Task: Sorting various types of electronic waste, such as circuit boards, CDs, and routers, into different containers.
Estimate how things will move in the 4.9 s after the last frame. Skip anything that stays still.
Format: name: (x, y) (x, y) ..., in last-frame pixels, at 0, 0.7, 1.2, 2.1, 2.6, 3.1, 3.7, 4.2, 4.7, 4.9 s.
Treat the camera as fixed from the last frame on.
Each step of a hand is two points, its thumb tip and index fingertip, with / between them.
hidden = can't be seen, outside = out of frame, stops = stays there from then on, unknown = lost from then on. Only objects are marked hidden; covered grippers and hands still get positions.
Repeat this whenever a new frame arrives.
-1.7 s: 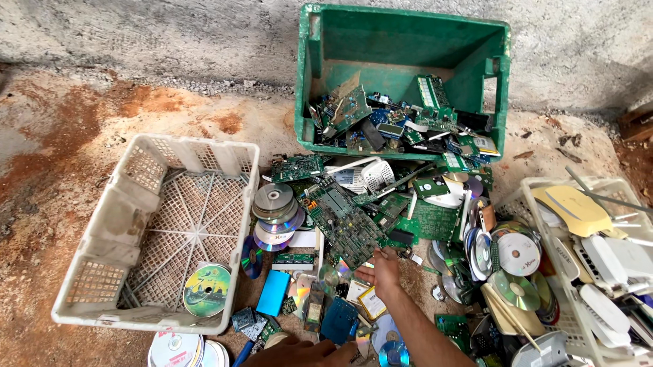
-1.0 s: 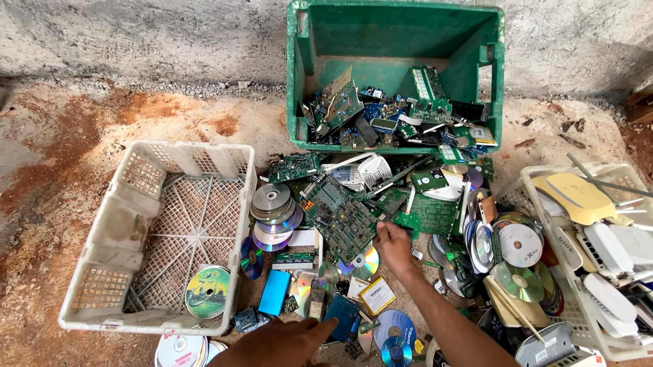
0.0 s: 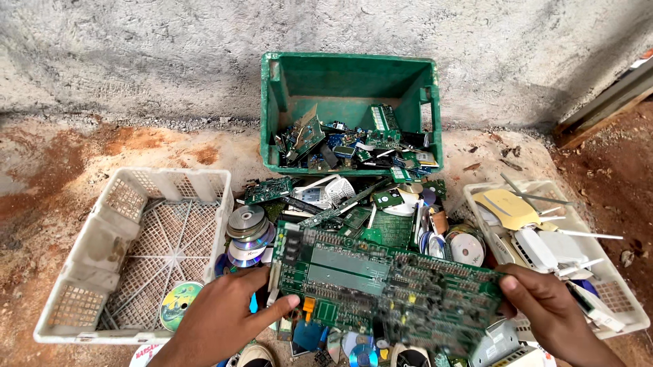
large green circuit board: (386, 291) (377, 296) (375, 305) (323, 147) (296, 114) (298, 121) stops
left hand: (294, 299)/(269, 298) (293, 292)/(285, 297) (284, 280)/(267, 283) (312, 260)/(309, 283) unknown
right hand: (504, 277)/(509, 313) (478, 271)/(487, 291) (463, 296)/(481, 307) (356, 169)/(353, 183) (316, 120)/(311, 128) (323, 166)/(319, 170) (405, 325)/(395, 328) (387, 316)/(381, 319) (340, 247)/(338, 251) (329, 245)/(331, 251)

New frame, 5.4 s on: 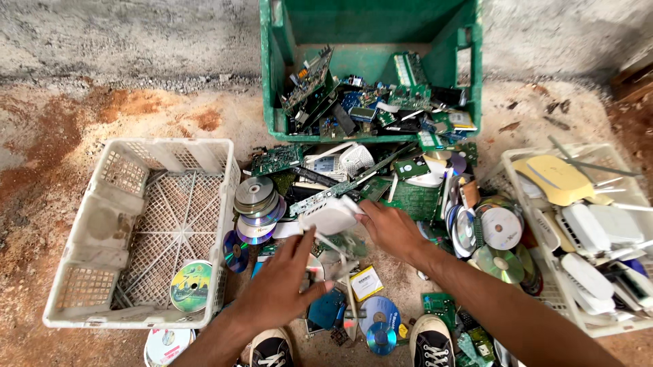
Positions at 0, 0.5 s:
small white router with antennas: (329, 216) (339, 296)
left hand: (333, 284)/(316, 229) (341, 291)/(324, 279)
right hand: (358, 219)/(363, 216) (343, 281)/(339, 259)

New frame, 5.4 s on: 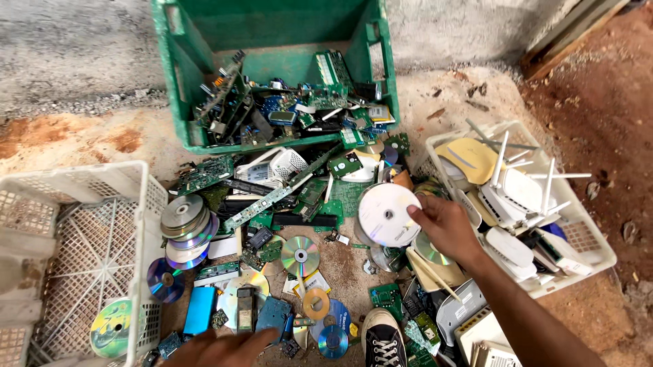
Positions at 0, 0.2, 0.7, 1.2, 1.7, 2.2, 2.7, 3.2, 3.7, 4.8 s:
stack of discs with white DVD on top: (389, 214) (368, 236) (315, 323) (280, 329) (97, 289) (52, 333) (109, 326) (117, 327) stops
left hand: outside/(279, 326) (282, 341)/(281, 294) (277, 330)/(266, 282) (245, 345)/(254, 284) (71, 305)/(63, 288) (21, 338)/(29, 312) (84, 324)/(93, 304) (117, 323)/(99, 310) (85, 299)/(60, 289) (230, 362)/(212, 339)
right hand: (411, 210)/(417, 220) (395, 226)/(415, 244) (332, 295)/(347, 301) (294, 290)/(309, 300) (320, 254)/(307, 261) (350, 240)/(338, 242) (355, 247)/(346, 247) (345, 251)/(338, 254) (309, 275)/(305, 275) (329, 309)/(325, 305)

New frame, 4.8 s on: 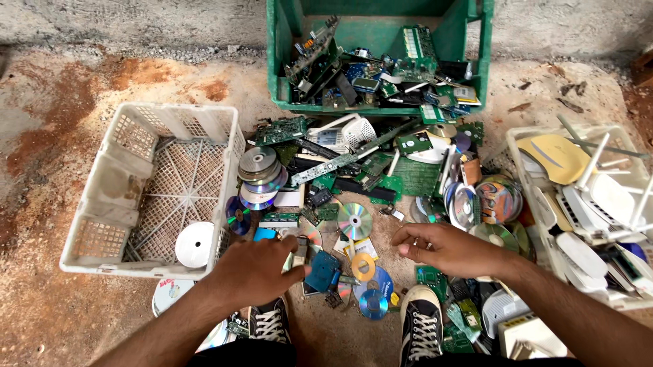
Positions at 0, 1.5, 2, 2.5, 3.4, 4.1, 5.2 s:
beige perforated router with antennas: (328, 139) (328, 139) (316, 148) (304, 191) (323, 261) (335, 318) (372, 291)
left hand: (310, 270)/(292, 252) (309, 333)/(310, 320) (307, 325)/(315, 297) (296, 312)/(295, 282) (309, 298)/(306, 241) (345, 314)/(342, 277) (315, 226)/(306, 202)
right hand: (399, 250)/(391, 249) (293, 201)/(299, 210) (312, 207)/(312, 212) (355, 208)/(357, 218) (386, 268)/(391, 297) (368, 307)/(378, 337) (389, 269)/(376, 220)

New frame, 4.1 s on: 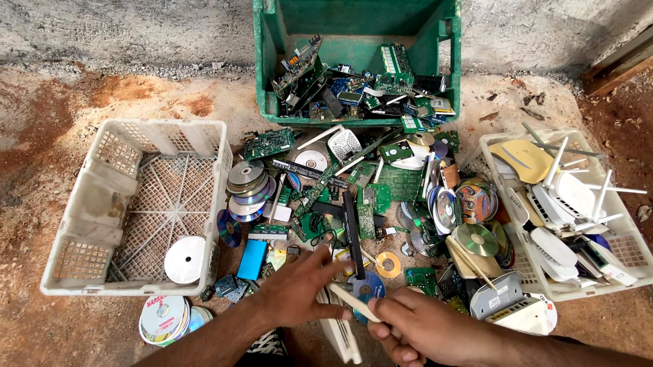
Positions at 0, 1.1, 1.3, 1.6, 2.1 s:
beige perforated router with antennas: (338, 321) (370, 293) (368, 297) (351, 299) (350, 308)
left hand: (348, 314)/(342, 281) (317, 231)/(305, 210) (313, 227)/(311, 200) (304, 216)/(312, 195) (305, 231)/(315, 214)
right hand: (371, 304)/(383, 331) (390, 265)/(374, 222) (388, 266)/(369, 229) (381, 268)/(367, 236) (382, 277)/(367, 245)

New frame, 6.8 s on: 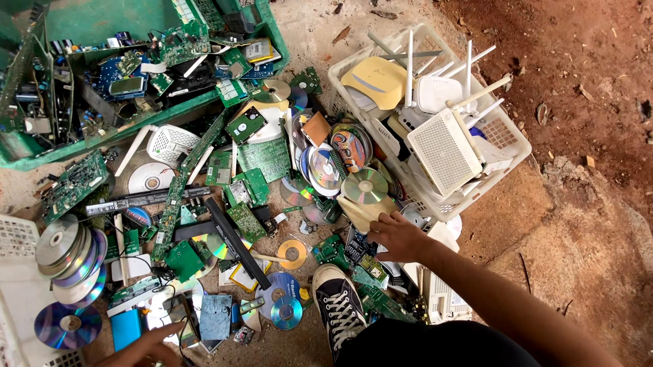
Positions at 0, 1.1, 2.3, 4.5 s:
gray and white router marked MAti!: (413, 218) (406, 229) (381, 266) (513, 108)
left hand: outside/(189, 323) (386, 241)/(373, 233) (323, 276)/(333, 261) unknown
right hand: (376, 259)/(372, 241) (432, 229)/(427, 230) (410, 223)/(362, 219) (515, 125)/(534, 103)

